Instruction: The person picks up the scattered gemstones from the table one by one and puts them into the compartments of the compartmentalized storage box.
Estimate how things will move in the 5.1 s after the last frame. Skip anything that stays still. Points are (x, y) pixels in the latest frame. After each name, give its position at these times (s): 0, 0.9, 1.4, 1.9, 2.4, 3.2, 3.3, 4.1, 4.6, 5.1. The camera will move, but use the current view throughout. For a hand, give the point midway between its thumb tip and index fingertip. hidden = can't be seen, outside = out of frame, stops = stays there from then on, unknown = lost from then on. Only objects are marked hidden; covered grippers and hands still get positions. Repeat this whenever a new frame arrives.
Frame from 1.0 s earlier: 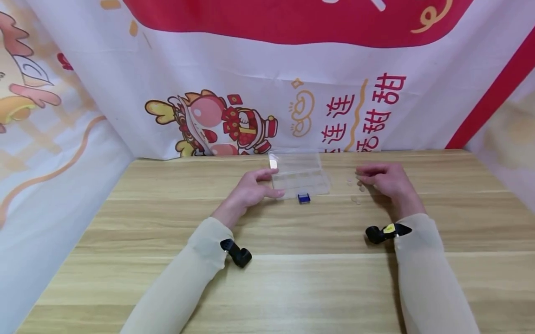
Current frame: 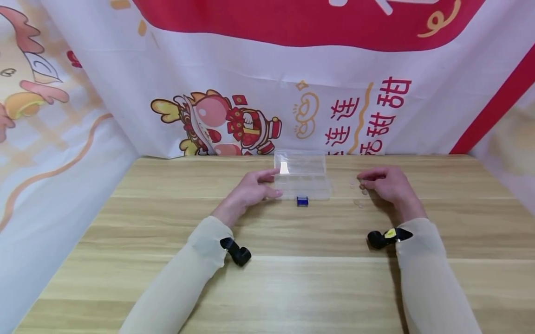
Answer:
small gemstone: (359, 179) (364, 176) (361, 173) (351, 170) (342, 173) (329, 174) (328, 174) (322, 175) stops
right hand: (356, 179) (359, 176) (357, 172) (347, 171) (337, 174) (325, 175) (323, 175) (319, 176) stops

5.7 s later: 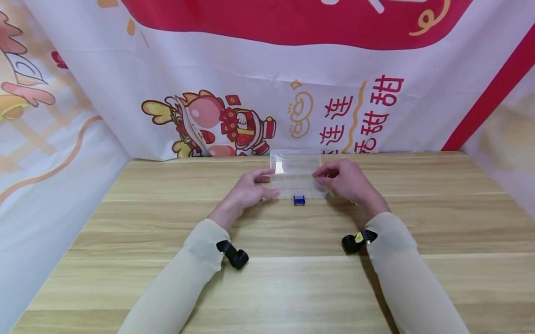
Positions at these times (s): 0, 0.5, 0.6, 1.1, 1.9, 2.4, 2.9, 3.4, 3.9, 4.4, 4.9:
right hand: (312, 179) (312, 179) (312, 179) (312, 179) (311, 179) (311, 178) (312, 178) (325, 167) (345, 169) (346, 176) (342, 178)

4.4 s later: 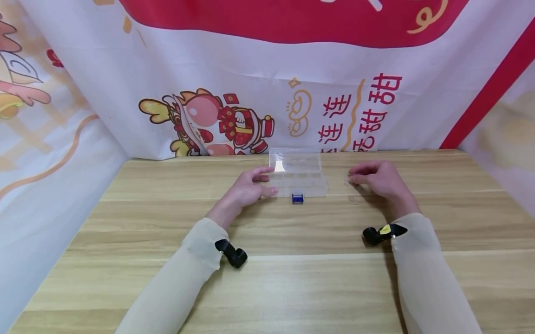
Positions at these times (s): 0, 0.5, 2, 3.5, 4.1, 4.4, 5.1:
small clear gemstone: (347, 180) (346, 180) (345, 178) (326, 164) (319, 166) (316, 167) (306, 170)
right hand: (344, 175) (341, 176) (341, 178) (322, 164) (315, 167) (311, 167) (303, 170)

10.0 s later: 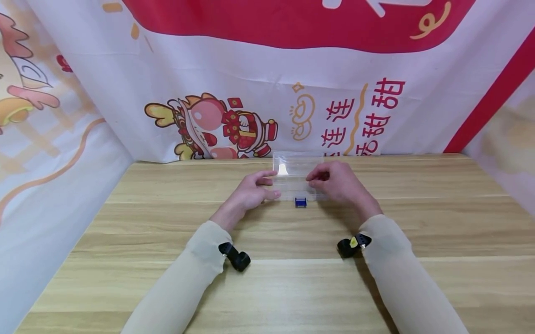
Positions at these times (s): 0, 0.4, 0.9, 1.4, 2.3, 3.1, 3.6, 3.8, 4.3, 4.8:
right hand: (305, 182) (314, 172) (333, 171) (348, 177) (352, 186) (351, 184) stops

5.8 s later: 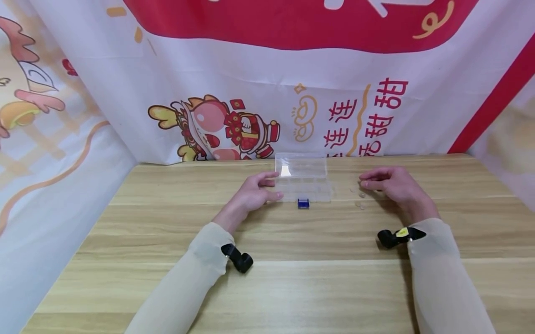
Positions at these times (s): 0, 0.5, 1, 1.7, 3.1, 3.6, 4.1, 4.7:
small brownish gemstone: (360, 181) (359, 181) (359, 181) (348, 168) (301, 173) (299, 179) stops
right hand: (355, 180) (353, 181) (353, 180) (343, 167) (298, 175) (296, 181) stops

